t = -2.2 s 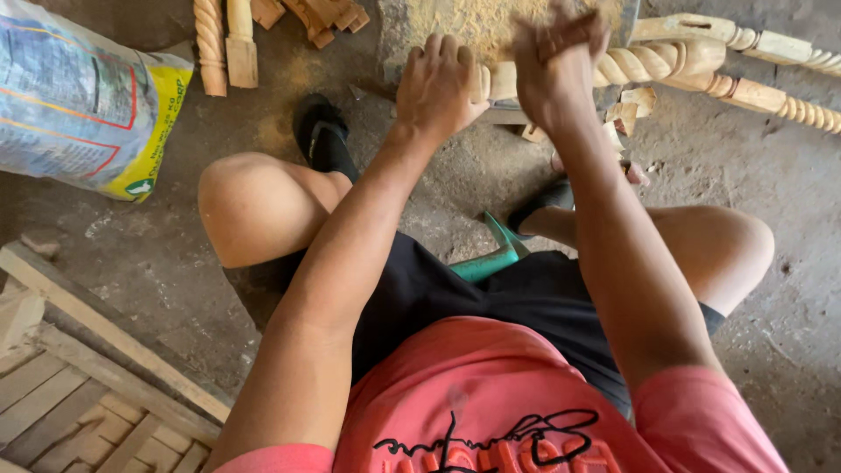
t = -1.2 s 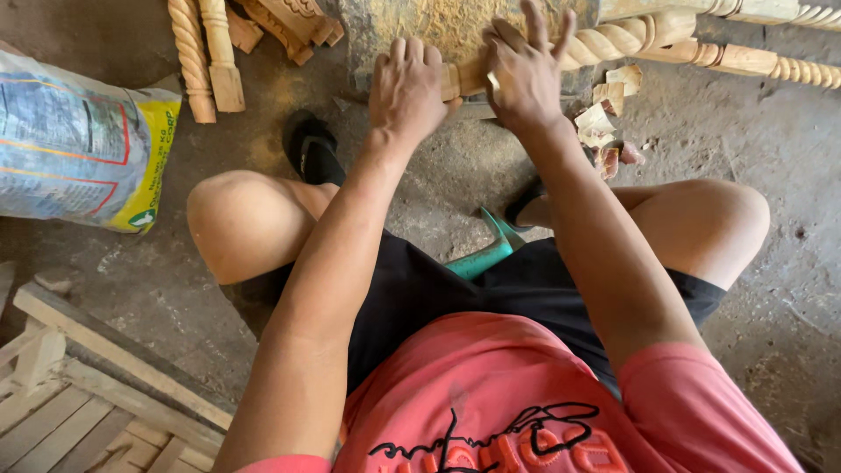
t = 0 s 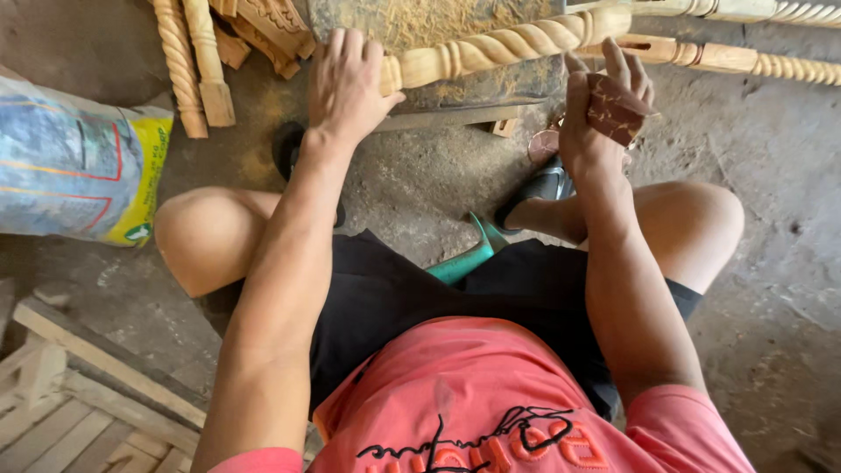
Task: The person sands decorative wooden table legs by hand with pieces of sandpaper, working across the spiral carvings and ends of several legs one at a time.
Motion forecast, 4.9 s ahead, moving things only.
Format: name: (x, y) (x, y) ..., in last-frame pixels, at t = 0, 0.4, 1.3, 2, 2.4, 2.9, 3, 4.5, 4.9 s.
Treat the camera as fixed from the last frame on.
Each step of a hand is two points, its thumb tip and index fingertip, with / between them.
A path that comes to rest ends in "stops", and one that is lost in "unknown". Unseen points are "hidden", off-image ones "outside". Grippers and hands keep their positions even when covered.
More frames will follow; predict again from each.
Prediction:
spiral-carved wooden table leg: (470, 54) (465, 57) (452, 77) (447, 84) (448, 86) (448, 70) (456, 68) (453, 86) (449, 86)
piece of reddish-brown sandpaper: (615, 108) (603, 109) (538, 126) (471, 140) (473, 136) (466, 121) (446, 102) (504, 84) (467, 132)
left hand: (399, 104)/(374, 56) (404, 105)/(373, 64) (416, 108)/(394, 62) (396, 66)/(393, 65) (398, 69)/(396, 77) (393, 60)/(393, 65) (393, 56)/(391, 64) (404, 73)/(396, 74) (396, 72)/(396, 80)
right hand: (574, 67)/(583, 41) (567, 76)/(563, 64) (497, 98)/(494, 76) (447, 95)/(436, 66) (451, 104)/(441, 78) (458, 78)/(437, 55) (444, 71)/(431, 47) (463, 81)/(451, 75) (453, 95)/(444, 81)

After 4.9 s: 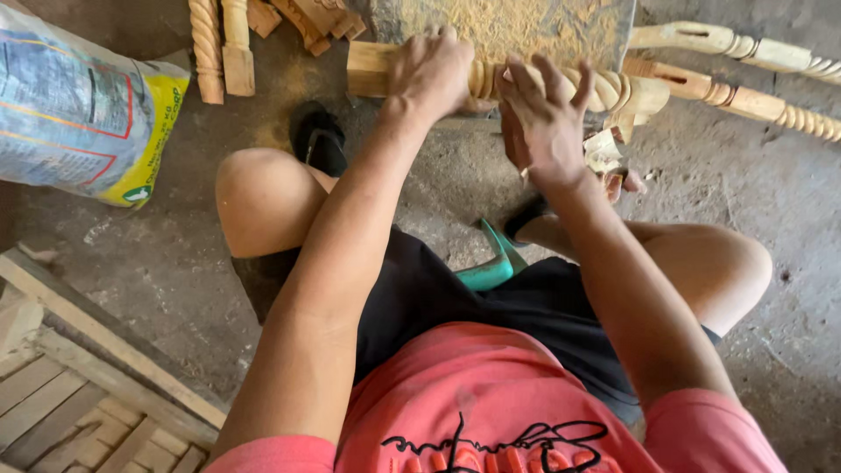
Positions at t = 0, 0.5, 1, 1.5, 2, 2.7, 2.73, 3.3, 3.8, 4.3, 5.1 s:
spiral-carved wooden table leg: (497, 81) (504, 87) (509, 78) (508, 79) (488, 54) (465, 62) (463, 60) (458, 70) (438, 61) (438, 54) (444, 48)
piece of reddish-brown sandpaper: (515, 134) (565, 82) (616, 129) (703, 77) (722, 92) (559, 134) (557, 135) (561, 96) (493, 56) (504, 68) (526, 55)
left hand: (445, 58)/(442, 66) (462, 72)/(446, 68) (479, 100)/(449, 68) (480, 107)/(460, 58) (459, 89)/(436, 38) (491, 81)/(442, 30) (491, 85)/(441, 36) (488, 84)/(441, 42) (487, 86)/(435, 47) (491, 79)/(445, 31) (488, 66)/(445, 32)
right hand: (509, 94)/(501, 77) (524, 68)/(515, 49) (584, 81)/(571, 67) (633, 78)/(636, 98) (690, 43)/(712, 22) (543, 92)/(532, 83) (544, 95)/(535, 101) (538, 64)/(530, 45) (492, 41)/(499, 59) (505, 41)/(519, 47) (511, 44)/(523, 24)

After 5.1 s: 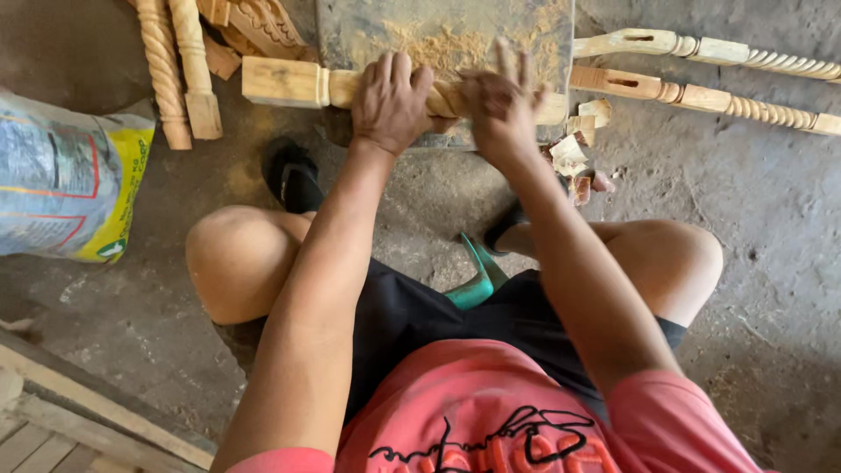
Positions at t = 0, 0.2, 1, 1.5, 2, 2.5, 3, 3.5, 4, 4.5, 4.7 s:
spiral-carved wooden table leg: (414, 95) (419, 93) (418, 99) (423, 99) (421, 97) (422, 101) (409, 93) (404, 91) (406, 95) (398, 92) (299, 34)
piece of reddish-brown sandpaper: (489, 95) (583, 69) (546, 153) (532, 147) (550, 141) (539, 94) (455, 82) (459, 124) (562, 143) (543, 146) (551, 140)
left hand: (456, 108)/(413, 80) (459, 123)/(412, 83) (459, 128)/(411, 81) (460, 128)/(413, 81) (459, 127)/(413, 74) (463, 127)/(413, 85) (439, 91)/(414, 80) (427, 80)/(409, 57) (348, 57)/outside (270, 36)/(263, 43) (142, 21)/(138, 26)
right hand: (474, 87)/(483, 67) (523, 88)/(500, 88) (525, 120)/(512, 102) (510, 116)/(494, 95) (523, 125)/(513, 114) (495, 94)/(488, 101) (454, 87)/(449, 96) (435, 94)/(438, 105) (539, 125)/(534, 127) (521, 140)/(514, 124) (530, 129)/(523, 120)

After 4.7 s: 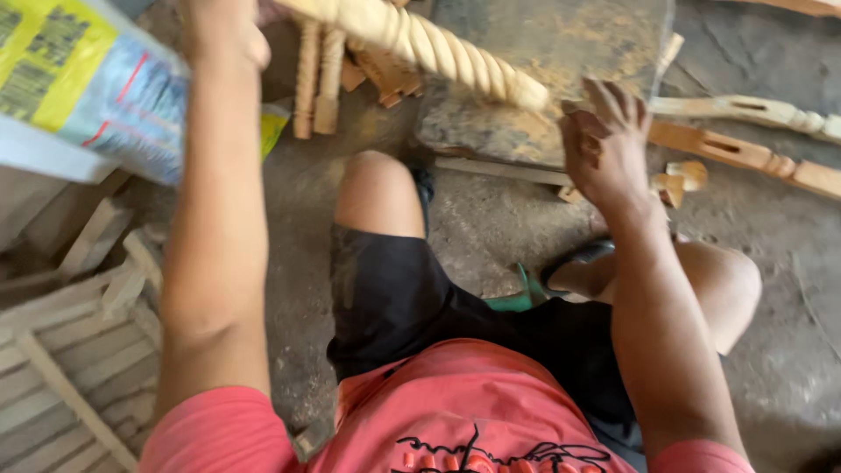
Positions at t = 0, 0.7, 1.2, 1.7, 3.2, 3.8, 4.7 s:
spiral-carved wooden table leg: (401, 34) (293, 132) (287, 134) (289, 215) hidden hidden hidden
piece of reddish-brown sandpaper: (586, 134) (611, 134) (617, 128) (629, 132) (759, 173) (749, 174) (735, 177)
spiral-carved wooden table leg: (670, 53) (670, 53) (670, 53) (670, 53) (670, 53) (696, 63) (742, 83)
left hand: (299, 11)/(297, 19) (290, 101)/(257, 68) (278, 106)/(248, 85) (282, 255)/(269, 259) (497, 44)/(494, 6) (389, 100)/(374, 85) outside
right hand: (567, 119)/(564, 114) (585, 114)/(584, 93) (590, 117)/(592, 96) (607, 125)/(607, 93) (750, 159)/(747, 160) (645, 129)/(651, 130) (709, 165)/(702, 165)

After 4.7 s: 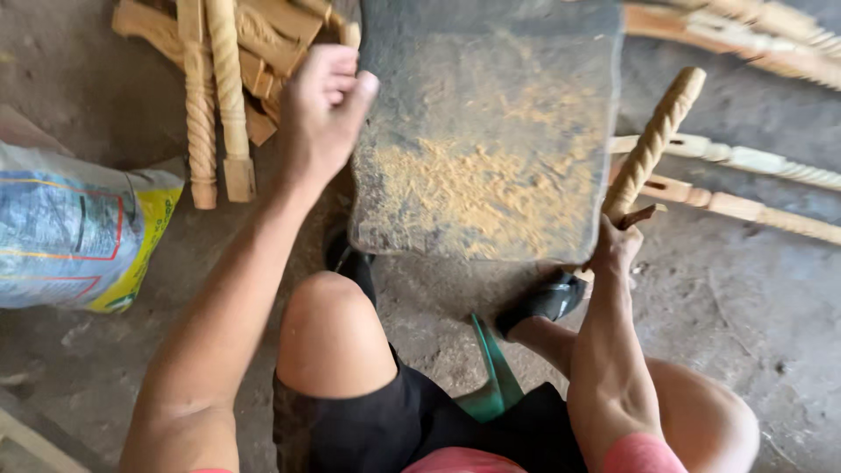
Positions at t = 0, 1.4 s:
piece of reddish-brown sandpaper: (636, 217) (474, 187)
spiral-carved wooden table leg: (647, 151) (424, 132)
spiral-carved wooden table leg: (336, 24) (389, 142)
left hand: (367, 79)/(351, 57) (418, 203)/(392, 194)
right hand: (615, 207)/(607, 203) (461, 196)/(496, 165)

